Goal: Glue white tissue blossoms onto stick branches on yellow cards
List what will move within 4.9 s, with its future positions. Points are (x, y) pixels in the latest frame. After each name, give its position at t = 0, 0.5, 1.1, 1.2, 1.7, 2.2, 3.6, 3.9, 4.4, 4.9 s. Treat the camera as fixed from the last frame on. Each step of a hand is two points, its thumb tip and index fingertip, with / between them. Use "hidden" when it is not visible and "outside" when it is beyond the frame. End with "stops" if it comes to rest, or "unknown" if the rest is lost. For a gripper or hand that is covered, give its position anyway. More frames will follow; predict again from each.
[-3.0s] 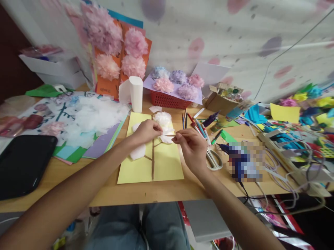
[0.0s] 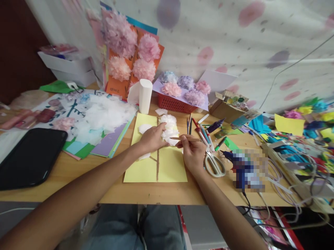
wooden craft stick: (182, 139) (179, 139) (181, 140) (182, 140) (178, 141) (165, 157) (163, 165) stops
thin white tissue square: hidden hidden hidden hidden hidden hidden hidden hidden (107, 104) (153, 121)
left hand: (168, 144)/(167, 125) (167, 144)/(167, 125) (168, 144)/(167, 125) (169, 145)/(167, 125) (169, 144)/(168, 126) (162, 133)/(164, 123) (119, 121)/(118, 122) (112, 115)/(113, 117) (106, 105)/(108, 105) (154, 116)/(153, 123)
right hand: (183, 136)/(176, 140) (179, 136)/(175, 140) (182, 139)/(177, 143) (184, 139)/(179, 142) (179, 139)/(175, 142) (169, 166)/(162, 163) (173, 159)/(166, 156) (172, 159)/(166, 157) (173, 160)/(165, 157) (175, 155)/(168, 152)

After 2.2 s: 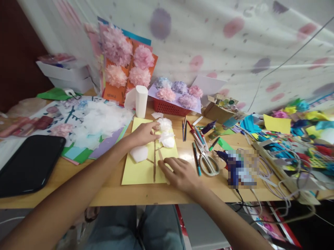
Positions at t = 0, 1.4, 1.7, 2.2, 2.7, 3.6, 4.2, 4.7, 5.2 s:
wooden craft stick: (161, 158) (160, 167) stops
thin white tissue square: hidden hidden hidden (104, 110) (149, 125) (136, 127) (155, 133) (153, 131) (150, 133)
left hand: (159, 136)/(160, 126) (116, 126)/(116, 127) (109, 120)/(111, 122) (104, 110)/(106, 111) (150, 120)/(149, 126) (141, 120)/(141, 126) (159, 135)/(158, 136) (157, 131)/(155, 134) (156, 135)/(155, 137)
right hand: (166, 167)/(159, 164) (169, 160)/(162, 158) (168, 160)/(162, 159) (169, 161)/(162, 158) (171, 156)/(164, 154) (190, 159)/(190, 158) stops

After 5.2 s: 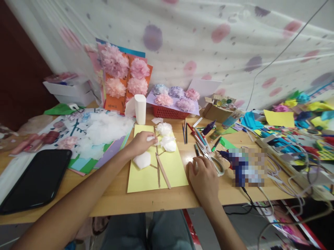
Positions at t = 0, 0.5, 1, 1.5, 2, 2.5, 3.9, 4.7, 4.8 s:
thin white tissue square: (151, 139) (155, 140) (154, 138) (150, 136) (149, 135) (149, 135) (147, 133) (149, 137) (150, 135)
left hand: (157, 140)/(156, 142) (162, 142)/(159, 145) (164, 140)/(159, 143) (160, 138)/(156, 141) (159, 135)/(155, 140) (161, 136)/(156, 139) (158, 137)/(154, 137) (161, 142)/(158, 141) (161, 139)/(159, 139)

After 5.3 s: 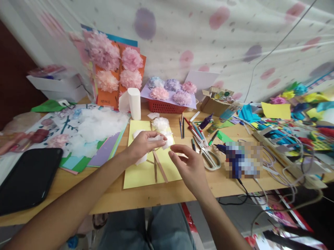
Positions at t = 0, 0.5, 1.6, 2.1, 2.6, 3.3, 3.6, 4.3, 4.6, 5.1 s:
thin white tissue square: (156, 139) (155, 140) (120, 133) (126, 142) (129, 139) stops
left hand: (168, 143)/(166, 142) (163, 145)/(162, 144) (125, 136)/(125, 138) (138, 137)/(139, 136) (137, 134)/(138, 133) (115, 127)/(113, 123) (158, 140)/(157, 138) (157, 139)/(159, 132) (156, 136)/(159, 131) (161, 136)/(161, 132)
right hand: (172, 152)/(171, 150) (170, 147)/(168, 149) (169, 155)/(167, 158) (169, 155)/(166, 159) (169, 155)/(166, 159) (169, 154)/(166, 158) (168, 151)/(164, 145) stops

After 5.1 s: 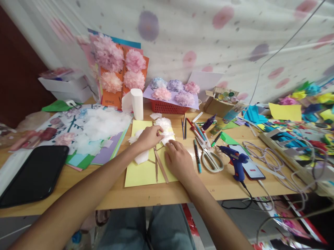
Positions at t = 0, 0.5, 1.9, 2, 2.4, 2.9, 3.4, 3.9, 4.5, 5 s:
blue hot glue gun: (236, 159) (236, 159) (232, 152) (209, 149) (178, 139) (176, 138) stops
right hand: (169, 152)/(165, 145) (171, 152)/(167, 145) (220, 156)/(220, 161) (202, 154)/(204, 162) (178, 144)/(180, 149) (176, 143)/(177, 143) (176, 145)/(179, 148) stops

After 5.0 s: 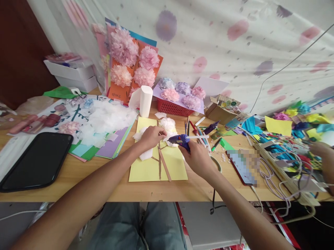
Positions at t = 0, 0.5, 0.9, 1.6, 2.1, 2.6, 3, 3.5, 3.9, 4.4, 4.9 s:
blue hot glue gun: (181, 140) (181, 141) (182, 141) (179, 142) (194, 144) (249, 171) (247, 170) (241, 168) (236, 167) (235, 167) (236, 169)
right hand: (182, 146)/(184, 149) (182, 147)/(184, 150) (182, 147)/(185, 150) (180, 148)/(183, 153) (190, 147)/(190, 152) (238, 170)/(239, 177) (237, 169)/(237, 178) (234, 169)/(234, 175) (231, 167)/(230, 169) (230, 169)/(229, 172) (230, 175)/(235, 175)

